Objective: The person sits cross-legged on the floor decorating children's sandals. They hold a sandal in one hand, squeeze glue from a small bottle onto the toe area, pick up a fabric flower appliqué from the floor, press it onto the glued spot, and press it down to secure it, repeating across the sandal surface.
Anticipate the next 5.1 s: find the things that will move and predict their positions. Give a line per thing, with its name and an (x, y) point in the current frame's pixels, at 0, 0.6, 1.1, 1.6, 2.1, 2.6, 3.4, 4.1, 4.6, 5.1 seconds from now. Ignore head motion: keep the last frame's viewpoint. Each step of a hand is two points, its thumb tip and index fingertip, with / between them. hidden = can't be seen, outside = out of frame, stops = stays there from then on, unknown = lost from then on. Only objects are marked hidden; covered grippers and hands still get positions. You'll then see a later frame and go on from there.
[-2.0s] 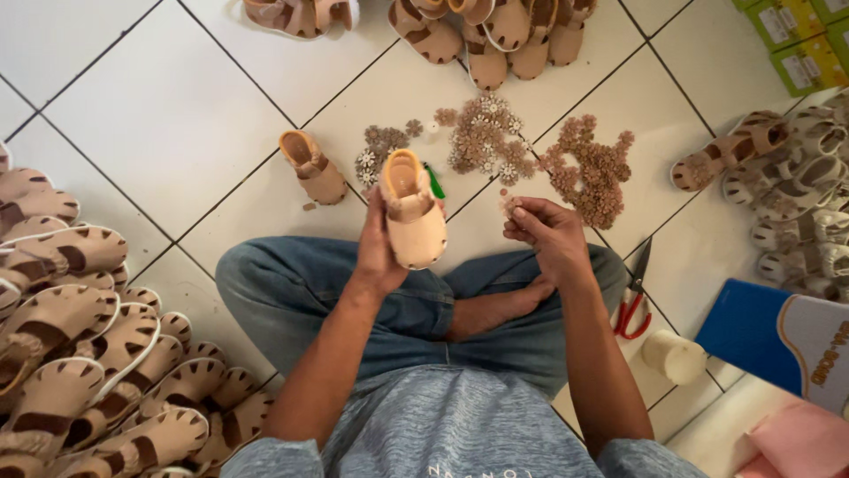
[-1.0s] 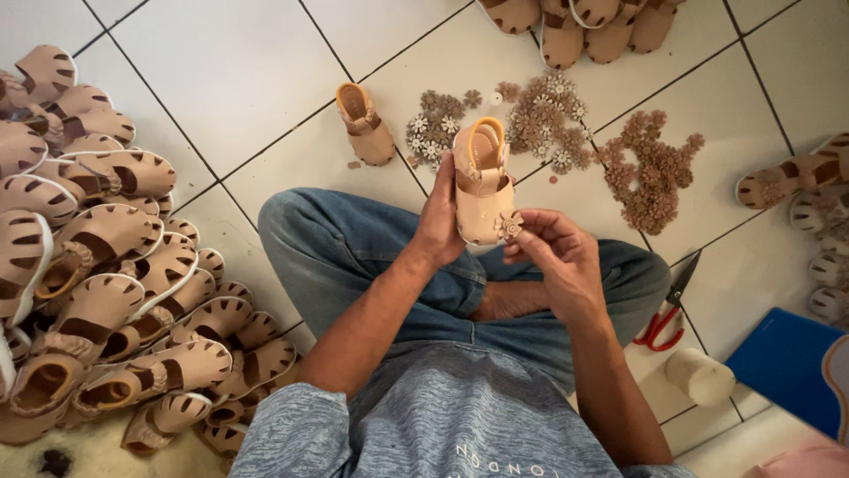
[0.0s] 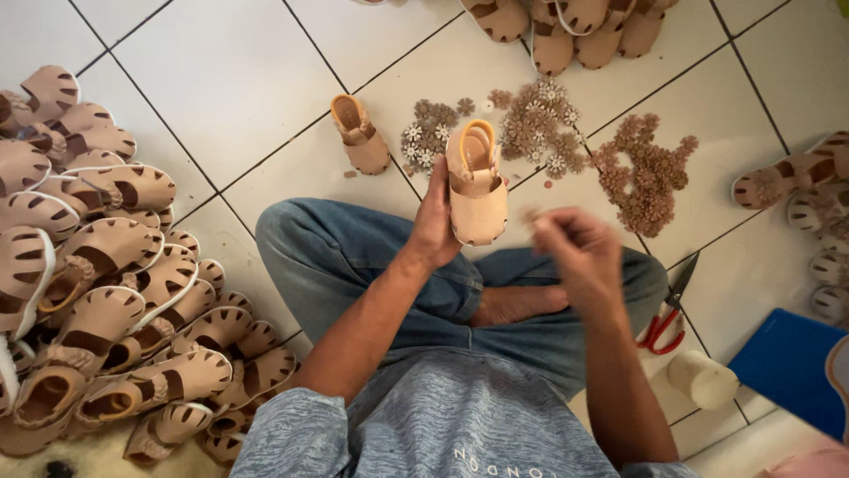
tan child's sandal with yellow collar: (476, 185) (482, 191) (483, 196) (484, 201) (499, 222) (508, 228) (513, 231) (511, 227) (493, 201) (490, 203)
tan fabric flower appliqué: (529, 216) (489, 228) (487, 231) (489, 234) (490, 257) (492, 265) (497, 268) (496, 250) (496, 238) (489, 233)
left hand: (437, 160)/(487, 161) (442, 166)/(484, 160) (445, 169)/(490, 166) (448, 174)/(493, 172) (472, 184)/(516, 197) (483, 186)/(521, 196) (492, 187)/(532, 206) (483, 186)/(522, 199) (455, 172)/(511, 182) (452, 176)/(502, 180)
right hand: (542, 228)/(539, 223) (499, 234)/(503, 236) (499, 234)/(504, 236) (497, 236)/(503, 240) (517, 248)/(517, 226) (497, 269)/(493, 261) (511, 279)/(505, 273) (505, 258)/(498, 256) (505, 250)/(517, 225) (504, 234)/(513, 234)

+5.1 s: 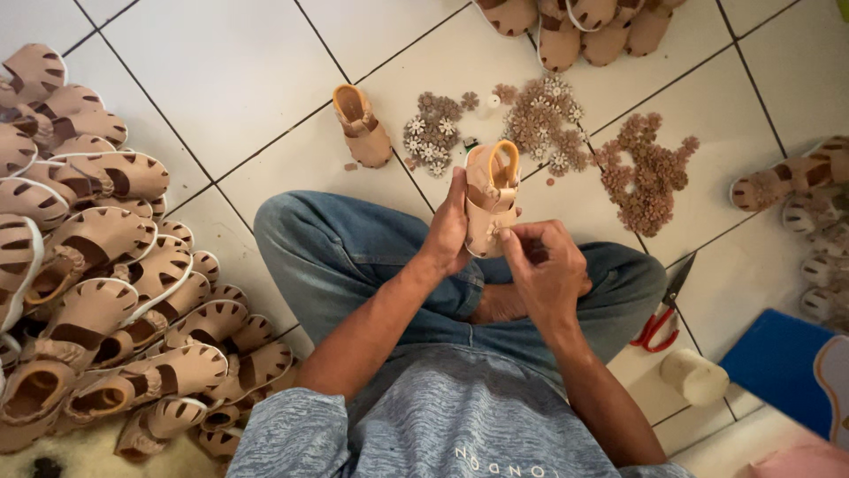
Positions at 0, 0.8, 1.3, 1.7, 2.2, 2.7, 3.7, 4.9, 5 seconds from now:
tan child's sandal with yellow collar: (492, 199) (420, 171) (434, 174) (486, 202) (497, 205) (498, 207) (497, 209) (483, 210) (465, 207)
small white glue bottle: (490, 133) (490, 133) (523, 178) (611, 227) (583, 233) (579, 232) (568, 233) (567, 229) (569, 213)
tan fabric flower appliqué: (491, 230) (424, 200) (421, 207) (460, 230) (471, 232) (472, 233) (470, 236) (454, 237) (436, 233)
left hand: (455, 171)/(505, 176) (384, 150)/(430, 141) (407, 155)/(452, 151) (459, 186)/(490, 180) (473, 192)/(501, 181) (476, 193)/(505, 182) (475, 197)/(501, 186) (456, 199)/(485, 190) (435, 195)/(466, 189)
right hand: (507, 231)/(516, 231) (466, 137)/(495, 107) (506, 181)/(523, 159) (603, 239)/(615, 213) (582, 242)/(597, 220) (581, 239)/(595, 219) (578, 241)/(591, 219) (575, 241)/(589, 223) (577, 231)/(586, 207)

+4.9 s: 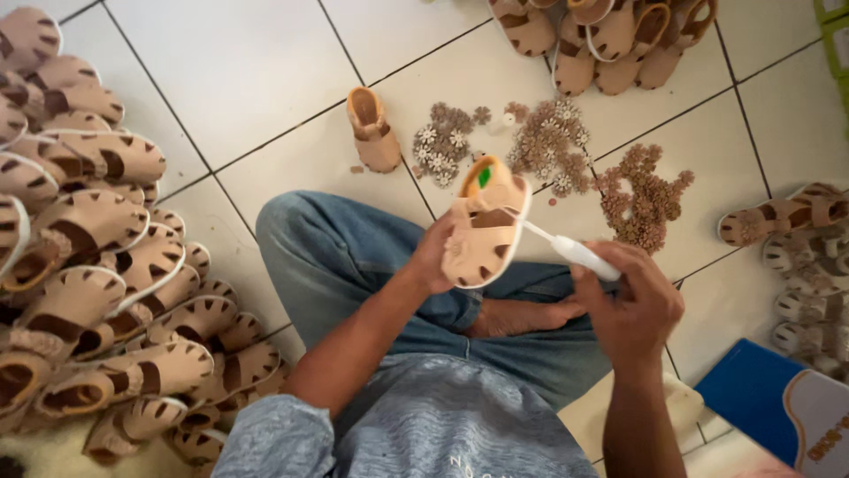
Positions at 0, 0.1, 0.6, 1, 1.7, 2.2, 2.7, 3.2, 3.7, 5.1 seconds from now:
tan child's sandal with yellow collar: (486, 224) (467, 220) (426, 222) (425, 225) (434, 227) (472, 230) (478, 235) (477, 238) (477, 245) (466, 260)
small white glue bottle: (581, 255) (583, 239) (508, 153) (502, 146) stops
tan fabric flower appliqué: (454, 248) (436, 244) (399, 247) (399, 249) (409, 250) (444, 250) (455, 259) (455, 260) (449, 264) (442, 277)
small tan fabric flower appliqué: hidden hidden hidden hidden (520, 191) (529, 220) (493, 216) (494, 218) (497, 229) hidden
left hand: (459, 212)/(489, 205) (439, 206)/(470, 202) (408, 206)/(439, 206) (407, 207)/(443, 208) (416, 206)/(449, 207) (452, 210)/(484, 216) (463, 211)/(496, 216) (469, 210)/(502, 213) (464, 218)/(490, 227) (459, 219)/(494, 243)
right hand: (579, 266)/(595, 249) (581, 255)/(592, 233) (493, 169)/(506, 154) (518, 174)/(529, 161) (516, 175)/(525, 173) (541, 225)/(535, 219) (508, 214)/(511, 219) (508, 216)/(510, 221) (539, 224)/(547, 211) (521, 328)/(522, 268)

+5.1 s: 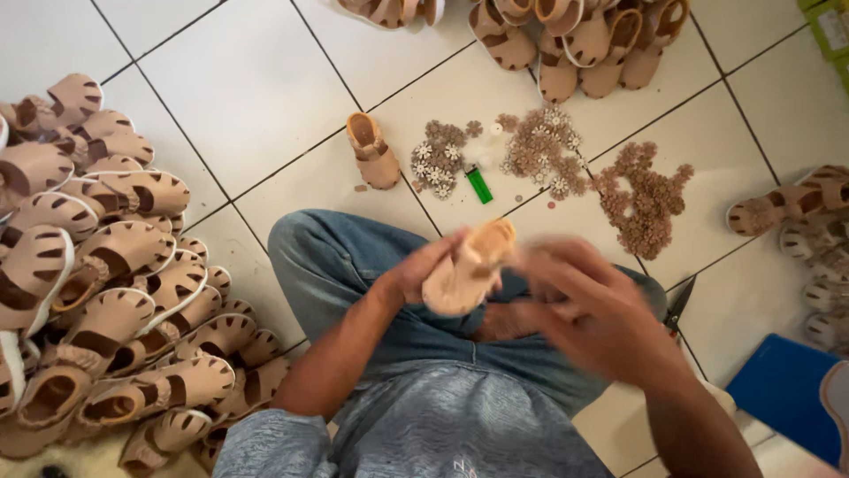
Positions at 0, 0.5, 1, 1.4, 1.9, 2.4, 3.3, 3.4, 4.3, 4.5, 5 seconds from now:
tan child's sandal with yellow collar: (470, 268) (423, 181) (437, 182) (425, 189) (406, 183) (430, 189) (442, 185) stops
small white glue bottle: (492, 155) (492, 155) (492, 155) (492, 155) (480, 155) (541, 222) (541, 256) stops
tan fabric flower appliqué: (447, 287) (429, 201) (444, 206) (417, 222) (414, 212) (451, 214) (482, 202) stops
small tan fabric flower appliqué: hidden hidden (452, 157) (431, 168) hidden hidden hidden hidden hidden hidden hidden
left hand: (460, 229)/(496, 250) (391, 165)/(426, 159) (403, 165)/(447, 160) (392, 166)/(443, 165) (373, 177)/(412, 163) (403, 193)/(429, 177) (435, 214)/(426, 170) stops

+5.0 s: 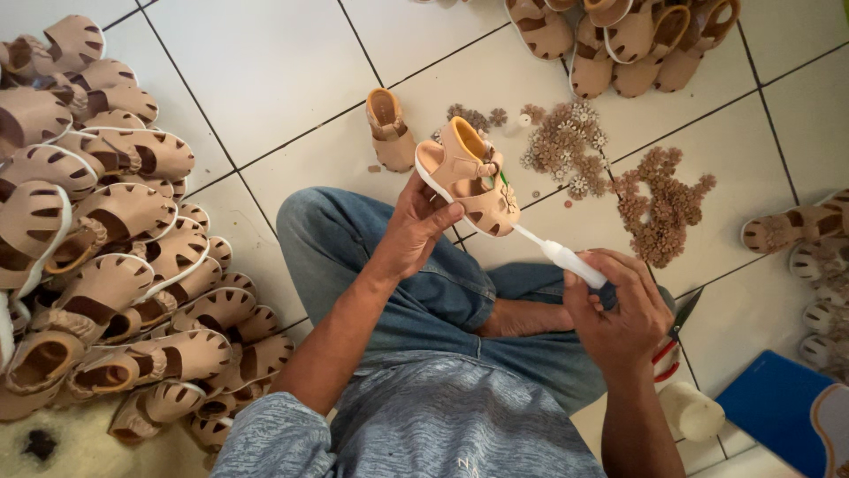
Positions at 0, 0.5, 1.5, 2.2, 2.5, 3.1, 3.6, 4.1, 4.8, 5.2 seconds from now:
tan child's sandal with yellow collar: (468, 178) (468, 178) (457, 171) (450, 180) (449, 179) (411, 164) (426, 169) (462, 175) (463, 183) (461, 183)
small white glue bottle: (570, 263) (575, 265) (590, 243) (620, 208) (620, 211) (614, 207) stops
tan fabric flower appliqué: (507, 200) (508, 200) (493, 193) (480, 198) (481, 197) (445, 176) (459, 181) (498, 192) (507, 198) (505, 199)
gray-brown fabric flower appliqué: hidden hidden hidden hidden hidden hidden (490, 192) (539, 216) (497, 216) (492, 217)
left hand: (460, 206)/(452, 157) (461, 207)/(454, 159) (445, 198)/(442, 158) (436, 203)/(435, 167) (436, 202)/(435, 166) (399, 189)/(395, 151) (413, 193)/(412, 156) (450, 203)/(443, 161) (461, 217)/(445, 163) (461, 219)/(443, 164)
right hand: (572, 268)/(593, 257) (577, 268)/(592, 256) (590, 257)/(597, 239) (592, 209)/(609, 219) (595, 207)/(616, 201) (461, 192)/(462, 175) (492, 192)/(494, 183) (552, 221)/(550, 220) (504, 220)/(507, 227) (502, 220)/(506, 226)

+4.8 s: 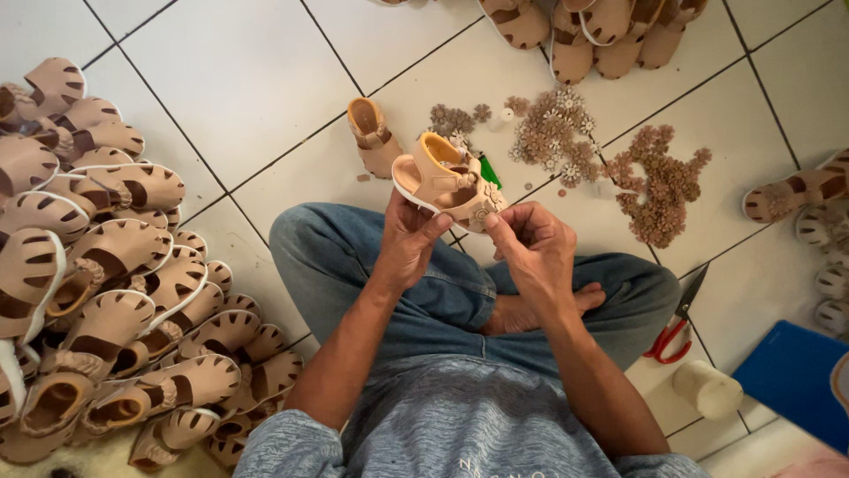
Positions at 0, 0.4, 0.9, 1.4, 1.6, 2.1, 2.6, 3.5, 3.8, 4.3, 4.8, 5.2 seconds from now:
tan child's sandal with yellow collar: (448, 183) (446, 184) (468, 193) (495, 205) (492, 209) (497, 216) (496, 212) (462, 190) (460, 183) (467, 177) (472, 178) (475, 179)
small white glue bottle: (608, 190) (608, 190) (608, 190) (608, 190) (608, 190) (608, 190) (608, 190) (608, 190) (608, 190) (598, 220) (583, 262) (577, 262)
tan fabric flower appliqué: (494, 194) (492, 195) hidden hidden hidden hidden hidden (454, 218) (447, 211) (463, 210) (464, 215) (467, 217)
small tan fabric flower appliqué: hidden hidden hidden hidden hidden hidden hidden (488, 166) (478, 161) (487, 153) (490, 155) (497, 152)
gray-brown fabric flower appliqué: (486, 212) (481, 214) (484, 226) (468, 244) (465, 247) (470, 247) (477, 236) (435, 212) (430, 204) (443, 203) (446, 209) (447, 210)
left hand: (449, 218)/(428, 165) (449, 220)/(427, 166) (448, 202)/(462, 173) (465, 184)/(496, 199) (466, 190)/(494, 202) (475, 188)/(504, 208) (470, 183)/(503, 202) (429, 172)/(479, 175) (426, 173)/(462, 170) (435, 164)/(471, 156) (439, 167)/(477, 159) (441, 169)/(479, 158)
right hand: (493, 216)/(497, 223) (491, 217)/(496, 222) (538, 218)/(545, 192) (476, 249)/(477, 234) (467, 246)/(469, 240) (473, 248)/(478, 245) (493, 240)/(502, 233) (524, 245)/(530, 238) (576, 192)/(619, 187) (602, 233)/(606, 220) (584, 269)/(602, 251) (578, 267)/(597, 251)

